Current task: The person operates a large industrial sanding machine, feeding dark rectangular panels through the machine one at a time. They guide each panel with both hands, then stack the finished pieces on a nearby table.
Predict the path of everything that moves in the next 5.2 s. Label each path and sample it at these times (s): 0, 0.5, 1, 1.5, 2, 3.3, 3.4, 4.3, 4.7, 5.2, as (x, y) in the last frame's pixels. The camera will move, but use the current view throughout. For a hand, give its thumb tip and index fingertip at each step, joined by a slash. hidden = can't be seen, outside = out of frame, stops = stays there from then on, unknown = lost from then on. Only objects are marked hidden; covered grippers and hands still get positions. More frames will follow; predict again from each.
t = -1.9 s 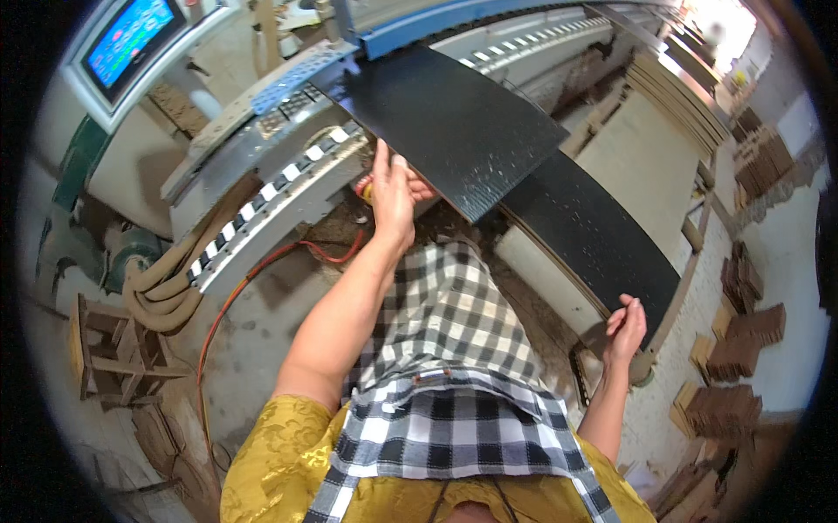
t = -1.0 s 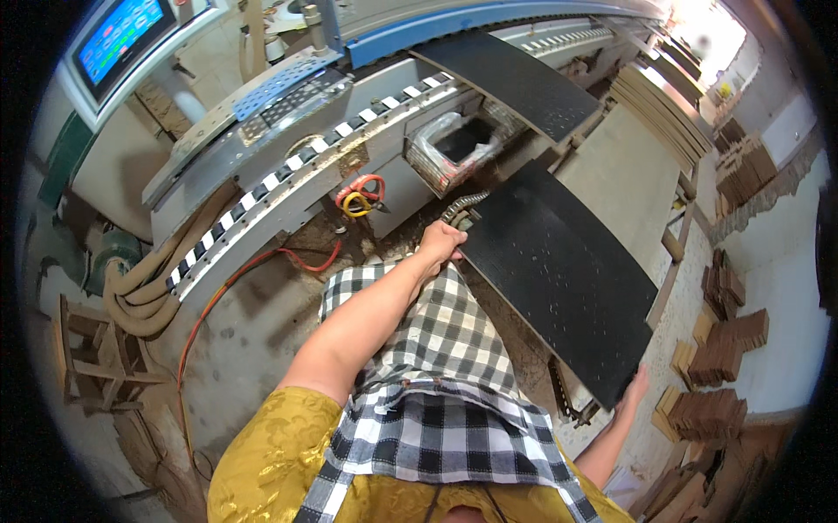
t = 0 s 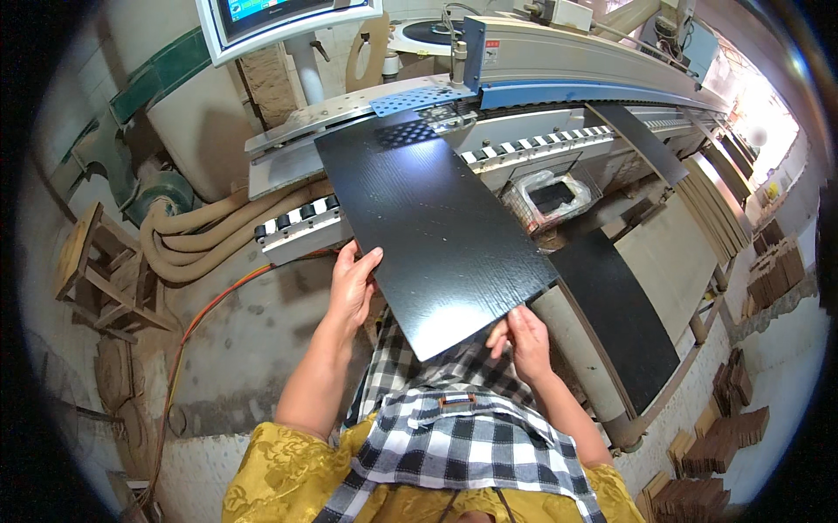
black rectangular panel: (429, 225) (410, 221) (431, 217) (494, 201) (565, 183) (654, 131) stops
black rectangular panel: (621, 314) (621, 314) (621, 314) (621, 314) (621, 314) (587, 344) (581, 323) (403, 221) (403, 220) (426, 216)
left hand: (378, 249)/(373, 234) (348, 264)/(333, 237) (352, 259)/(339, 233) (408, 235)/(388, 213) (490, 205)/(470, 183) (518, 282)/(513, 281) (498, 268)/(491, 259) (350, 265)/(332, 241) (338, 267)/(327, 241) (349, 259)/(336, 234)
right hand: (515, 310)/(502, 326) (504, 320)/(488, 330) (512, 352)/(507, 357) (515, 353)/(506, 357) (611, 356)/(596, 357) (649, 426)/(638, 427) (650, 410)/(639, 410) (477, 306)/(459, 318) (511, 334)/(498, 344) (500, 356)/(497, 359)

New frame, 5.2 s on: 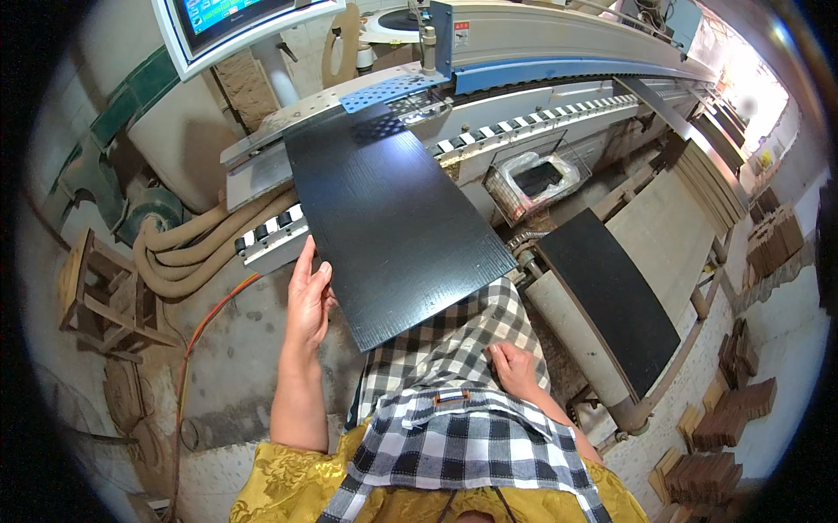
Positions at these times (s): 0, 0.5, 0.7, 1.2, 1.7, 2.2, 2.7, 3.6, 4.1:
black rectangular panel: (390, 220) (464, 191) (496, 179) (613, 138) stops
black rectangular panel: (613, 295) (613, 295) (613, 295) (608, 299) (605, 305) (583, 317) (471, 232) (380, 223) (402, 214)
left hand: (328, 265)/(315, 239) (403, 227)/(380, 206) (437, 209)/(413, 189) (518, 253)/(518, 239) (533, 277)/(527, 255) (496, 263)/(492, 262) (393, 224)/(393, 223) (322, 263)/(311, 237) (335, 255)/(322, 231)
right hand: (494, 349)/(492, 351) (510, 342)/(499, 347) (556, 331)/(540, 335) (659, 379)/(664, 376) (659, 397)/(657, 396) (652, 400)/(641, 400) (582, 304)/(567, 311) (503, 328)/(493, 336) (512, 336)/(502, 338)

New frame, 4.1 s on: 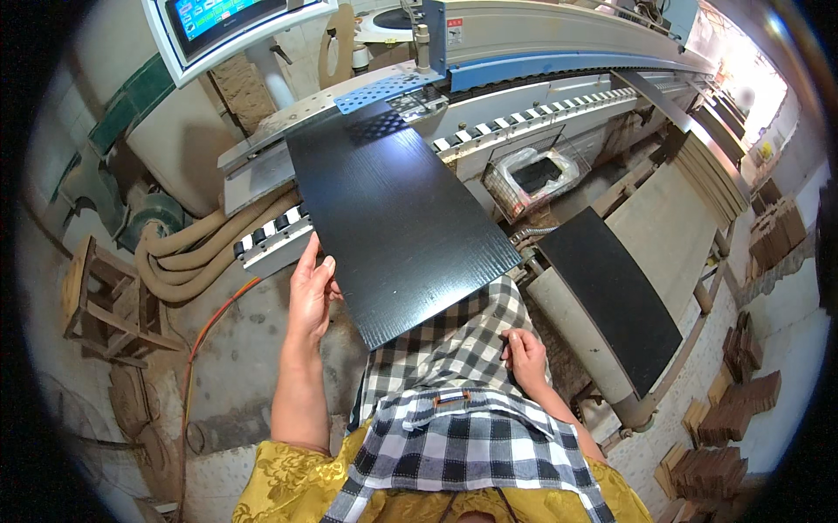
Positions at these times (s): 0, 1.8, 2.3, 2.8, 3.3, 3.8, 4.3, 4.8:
black rectangular panel: (395, 216) (615, 128) (615, 128) (615, 128) (615, 128) (615, 128) (615, 128) hidden
black rectangular panel: (614, 293) (597, 324) (534, 249) (404, 221) (387, 221) (391, 221) (420, 207) (480, 183)
left hand: (332, 257)/(319, 233) (525, 260)/(522, 266) (428, 220)/(423, 224) (350, 252)/(349, 240) (331, 269)/(310, 240) (329, 270)/(312, 239) (369, 249)/(346, 221) (446, 206)/(421, 184)
right hand: (514, 334)/(504, 337) (660, 397)/(649, 402) (642, 333)/(630, 327) (495, 308)/(482, 325) (482, 297)/(462, 307) (561, 346)/(550, 351) (549, 343)/(539, 346) (534, 324)/(525, 329)

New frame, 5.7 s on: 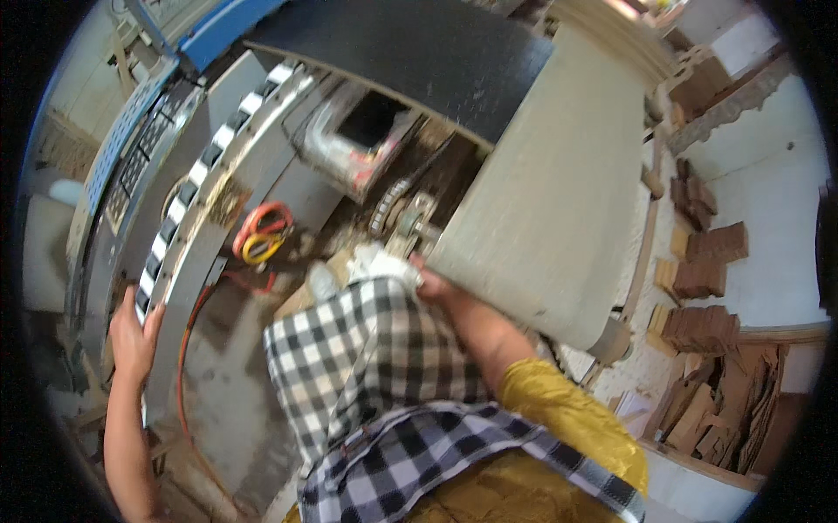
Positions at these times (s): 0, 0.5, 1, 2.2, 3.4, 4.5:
right hand: (411, 252)/(396, 266) (397, 248)/(403, 249) (415, 245)/(414, 246) stops

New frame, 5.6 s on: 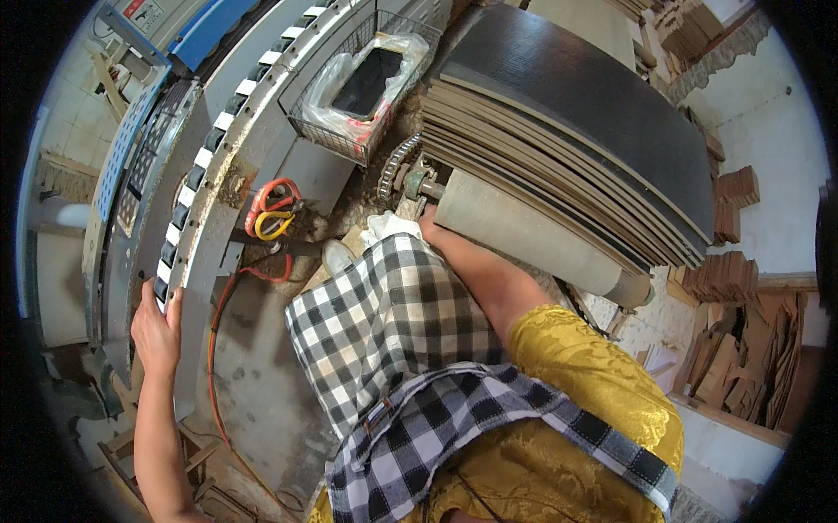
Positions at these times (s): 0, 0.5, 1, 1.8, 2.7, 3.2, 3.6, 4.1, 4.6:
black rectangular panel: (587, 107) (587, 107) (592, 109) (573, 159) (166, 398) (161, 378) (197, 313) hidden hidden
black rectangular panel: hidden hidden hidden (600, 128) (600, 128) (600, 128) (600, 128) (589, 114) (582, 117)
left hand: (172, 291)/(152, 283) (172, 279)/(151, 270) (154, 305)/(147, 292) (143, 306)/(152, 310) (144, 308)/(152, 311) (145, 308)/(151, 309) (140, 303)/(145, 305) stops
right hand: (418, 215)/(422, 213) (531, 263)/(520, 250) (695, 225)/(686, 235) (636, 304)/(620, 291) (311, 406)/(294, 393) (342, 303)/(340, 305) (411, 188)/(397, 205) (684, 212)/(700, 202) (692, 231)/(698, 222)

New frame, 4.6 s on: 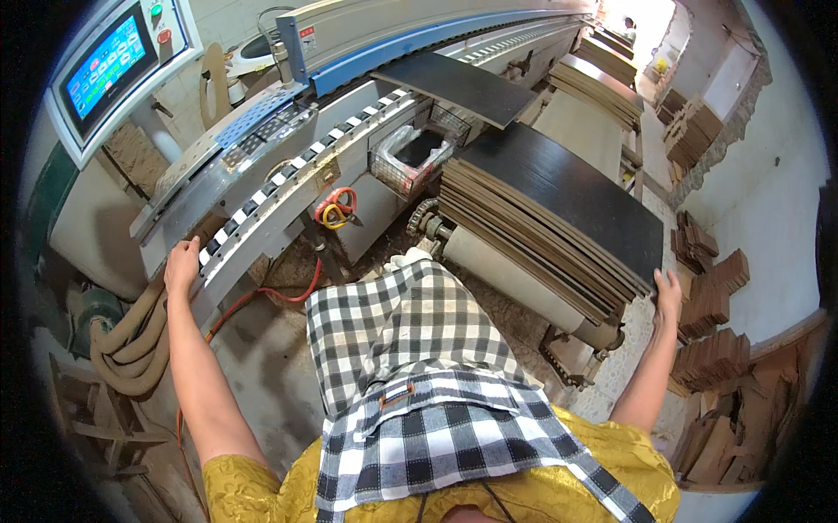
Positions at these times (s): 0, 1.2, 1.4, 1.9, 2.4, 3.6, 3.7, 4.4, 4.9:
black rectangular panel: (571, 196) (319, 213) (279, 226) (281, 215) (295, 185) (468, 73) stops
black rectangular panel: hidden (573, 193) (573, 193) (573, 193) (573, 193) (573, 193) (575, 192) (575, 226) (455, 196)
right hand: (659, 272)/(668, 270) (403, 296)/(391, 277) (355, 327)/(339, 312) (351, 327)/(343, 321) (379, 298)/(372, 312) (642, 248)/(656, 238) (647, 251)/(663, 246) (644, 323)/(635, 318) (554, 307)/(540, 284)

